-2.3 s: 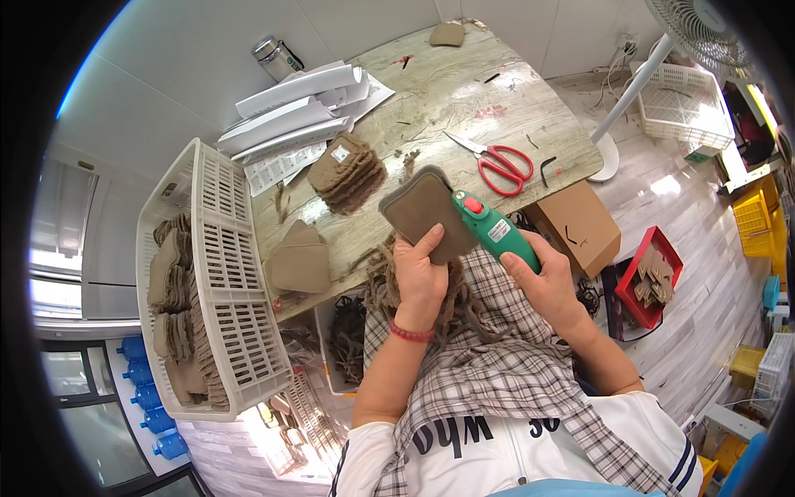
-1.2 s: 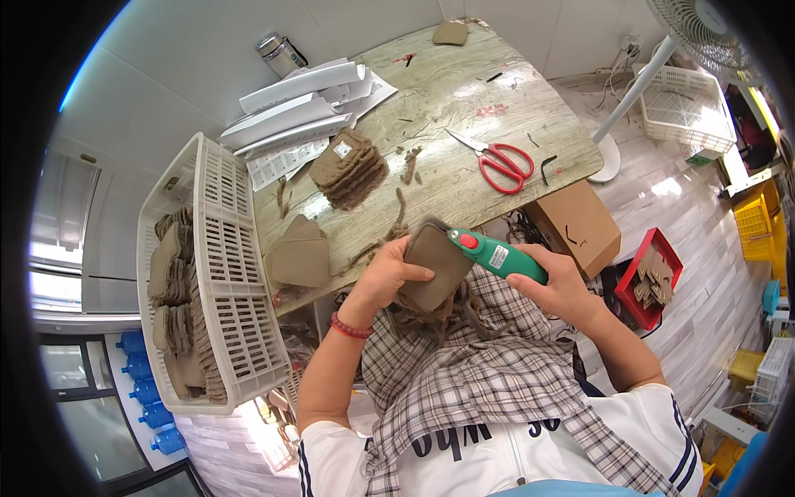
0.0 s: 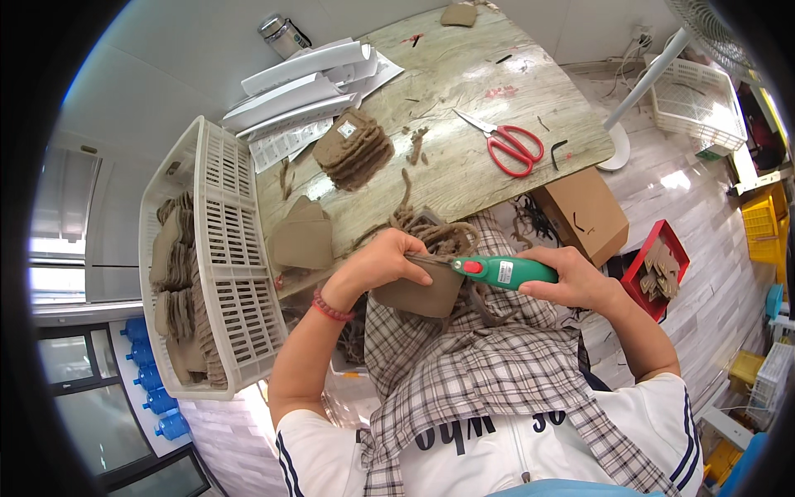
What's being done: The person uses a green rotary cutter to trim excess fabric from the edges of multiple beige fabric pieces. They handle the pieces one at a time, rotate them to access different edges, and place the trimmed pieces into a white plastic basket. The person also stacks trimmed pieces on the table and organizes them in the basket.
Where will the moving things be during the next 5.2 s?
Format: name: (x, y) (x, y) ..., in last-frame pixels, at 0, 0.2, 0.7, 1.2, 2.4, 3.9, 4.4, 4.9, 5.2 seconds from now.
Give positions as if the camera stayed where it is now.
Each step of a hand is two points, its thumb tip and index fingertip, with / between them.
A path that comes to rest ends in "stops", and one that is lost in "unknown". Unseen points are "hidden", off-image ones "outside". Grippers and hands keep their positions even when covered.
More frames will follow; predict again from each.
green electric cutter: (503, 271) (487, 269) (480, 275) (456, 265) (483, 217) (503, 209) (514, 237) (501, 234) (506, 244)
beige fabric piece: (420, 285) (421, 288) (405, 278) (415, 291) (285, 234) stops
beige fabric piece: (343, 138) (343, 138) (343, 138) (343, 138) (324, 153) (422, 203) (422, 225) (438, 247) (415, 251)
left hand: (425, 283)/(425, 271) (430, 287)/(434, 256) (398, 269)/(398, 258) (409, 279)/(414, 265) (332, 167)/(323, 154) (431, 219)/(424, 199) (417, 242)/(419, 213) (433, 260)/(440, 228) (405, 253)/(403, 234)
right hand: (523, 292)/(517, 261) (508, 290)/(503, 261) (496, 296)/(494, 270) (477, 287)/(472, 256) (496, 246)/(500, 223) (513, 238)/(516, 215) (528, 264)/(530, 232) (515, 261)/(519, 235) (525, 268)/(521, 244)

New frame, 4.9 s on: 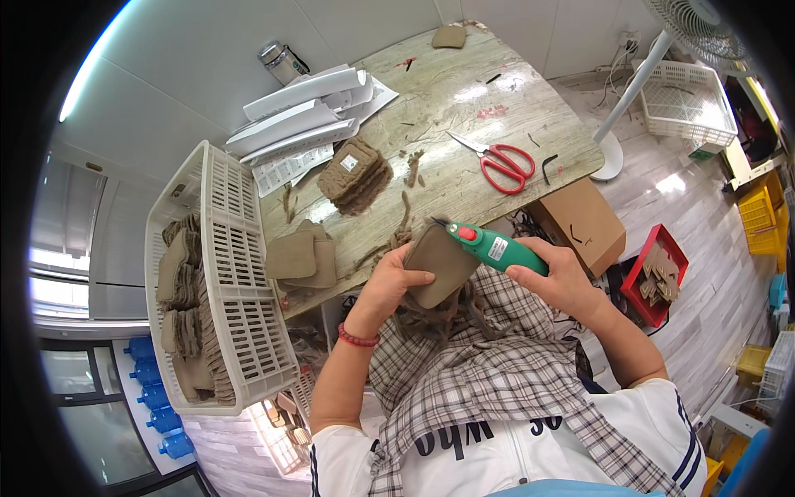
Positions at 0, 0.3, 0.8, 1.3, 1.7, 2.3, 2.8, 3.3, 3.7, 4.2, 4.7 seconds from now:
green electric cutter: (497, 250) (502, 259) (493, 268) (487, 279) (476, 277) (482, 262) (491, 260) (484, 250) (475, 230) (479, 233) (486, 219)
beige fabric piece: (437, 265) (415, 269) (394, 273) (406, 282) (418, 296) (291, 264) stops
beige fabric piece: (348, 168) (348, 168) (348, 168) (348, 168) (348, 168) (348, 168) (355, 159) (339, 149) (350, 179) (373, 181) (405, 190)
left hand: (434, 277)/(439, 246) (406, 271)/(404, 253) (381, 259)/(379, 249) (401, 269)/(400, 259) (417, 279)/(417, 271) (280, 249)/(271, 233) (356, 178)/(347, 156) (332, 170)/(330, 157) (360, 194)/(347, 182) (386, 195)/(371, 180) (419, 207)/(408, 191)
right hand: (511, 274)/(514, 249) (521, 281)/(517, 258) (510, 290)/(505, 268) (506, 302)/(501, 269) (494, 300)/(492, 268) (496, 283)/(493, 262) (506, 280)/(504, 263) (497, 272)/(497, 255) (484, 257)/(491, 235) (487, 262)/(494, 240) (493, 248)/(500, 227)

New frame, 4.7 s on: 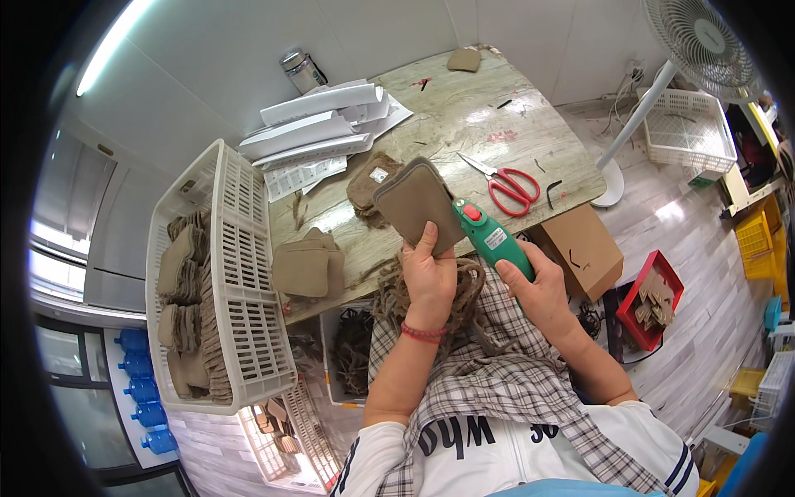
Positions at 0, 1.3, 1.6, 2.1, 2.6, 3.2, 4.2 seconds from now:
green electric cutter: (493, 239) (506, 262) (503, 262) (498, 280) (489, 286) (465, 284) (493, 268)
beige fabric piece: (419, 206) (441, 261) (440, 273) (402, 271) (416, 285) (423, 309) (294, 273)
left hand: (430, 223)/(419, 207) (435, 274)/(435, 249) (430, 283)/(433, 258) (391, 261)/(389, 249) (410, 272)/(411, 260) (420, 299)/(425, 282) (356, 187)/(356, 174)
right hand: (499, 266)/(505, 247) (518, 286)/(522, 263) (517, 285)/(517, 267) (514, 302)/(510, 281) (506, 308)/(504, 282) (482, 305)/(478, 276) (506, 288)/(505, 274)

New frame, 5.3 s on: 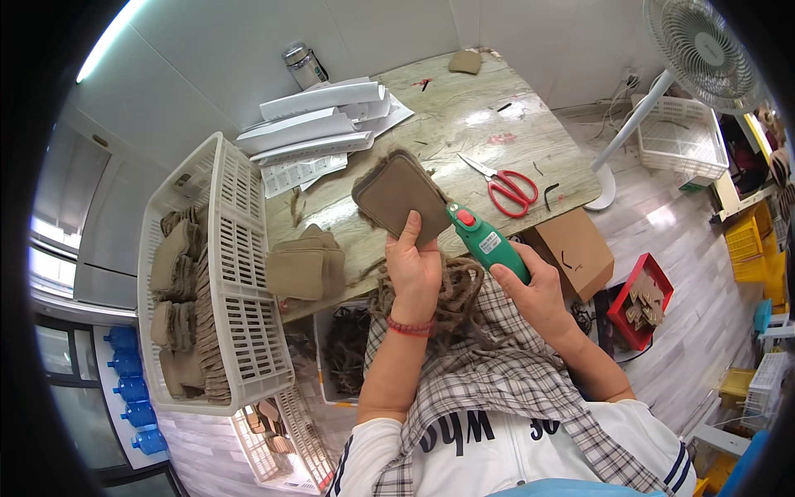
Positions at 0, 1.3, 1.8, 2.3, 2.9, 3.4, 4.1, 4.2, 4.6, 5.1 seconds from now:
green electric cutter: (488, 244) (507, 267) (492, 268) (494, 280) (483, 292) (464, 293) (496, 268) (498, 267) (505, 271) (482, 236)
beige fabric piece: (401, 199) (408, 259) (424, 277) (400, 293) (397, 293) (410, 315) (292, 267) stops
left hand: (414, 213)/(404, 198) (404, 271)/(407, 254) (419, 287)/(422, 271) (394, 289)/(395, 271) (394, 278)/(393, 269) (411, 300)/(412, 288) (292, 236)/(277, 219) (342, 217)/(332, 198) (372, 195)/(374, 178) (383, 192)/(373, 182)
right hand: (494, 271)/(501, 249) (521, 292)/(521, 260) (505, 294)/(507, 267) (511, 301)/(506, 279) (500, 313)/(497, 288) (483, 312)/(480, 287) (508, 286)/(504, 273) (509, 285)/(506, 274) (514, 290)/(513, 277) (488, 261)/(494, 244)

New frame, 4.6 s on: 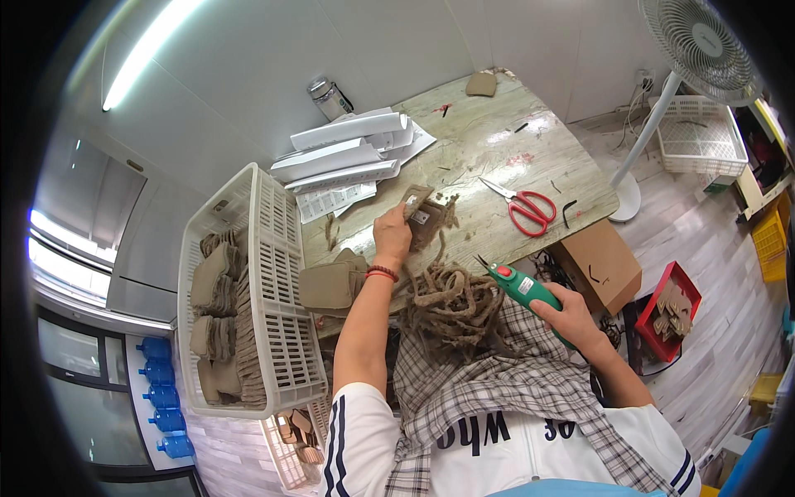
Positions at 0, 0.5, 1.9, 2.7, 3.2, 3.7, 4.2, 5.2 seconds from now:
green electric cutter: (524, 288) (500, 256) (520, 251) (518, 279) (516, 285) (514, 299) (503, 305) (516, 282)
beige fabric piece: (415, 201) (399, 208) (449, 245) (456, 276) (452, 297) (427, 295) (441, 309) (313, 275)
left hand: (401, 219)/(402, 203) (409, 218)/(399, 209) (455, 259)/(451, 245) (450, 288)/(449, 262) (444, 307)/(449, 282) (418, 281)/(419, 274) (438, 296)/(440, 286) (400, 241)/(385, 221)
right hand: (532, 306)/(533, 294) (506, 279)/(512, 263) (529, 276)/(532, 256) (528, 302)/(534, 274) (529, 304)/(528, 290) (526, 319)/(525, 303) (518, 325)/(518, 304) (527, 298)/(525, 287)

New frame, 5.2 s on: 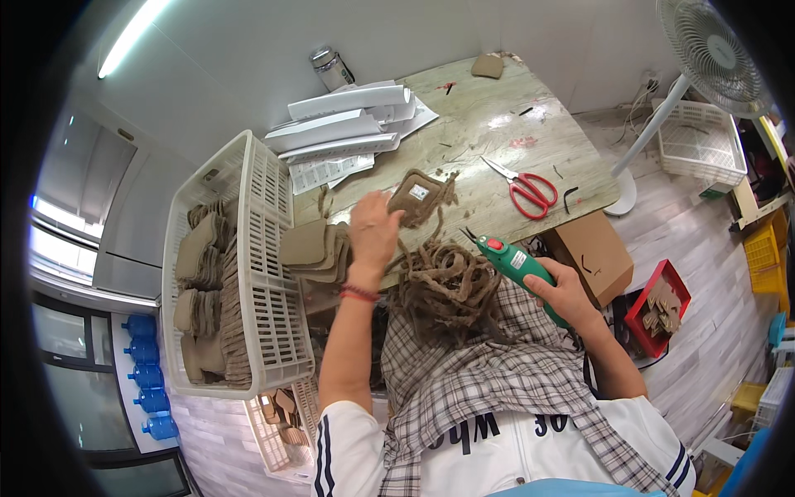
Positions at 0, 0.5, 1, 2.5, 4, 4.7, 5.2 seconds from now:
green electric cutter: (515, 263) (516, 256) (512, 250) (538, 260) (521, 288) (499, 293) (496, 295)
beige fabric piece: (416, 198) (422, 193) (422, 199) (461, 254) (446, 295) (453, 311) (443, 295)
left hand: (397, 215)/(382, 194) (406, 200)/(400, 184) (419, 203)/(410, 190) (448, 256)/(450, 237) (434, 279)/(432, 271) (451, 301)/(456, 268) (429, 278)/(432, 271)
right hand: (527, 280)/(523, 269) (523, 276)/(523, 267) (518, 275)/(523, 259) (547, 285)/(549, 261) (536, 308)/(532, 289) (515, 314)/(512, 287) (510, 315)/(511, 292)

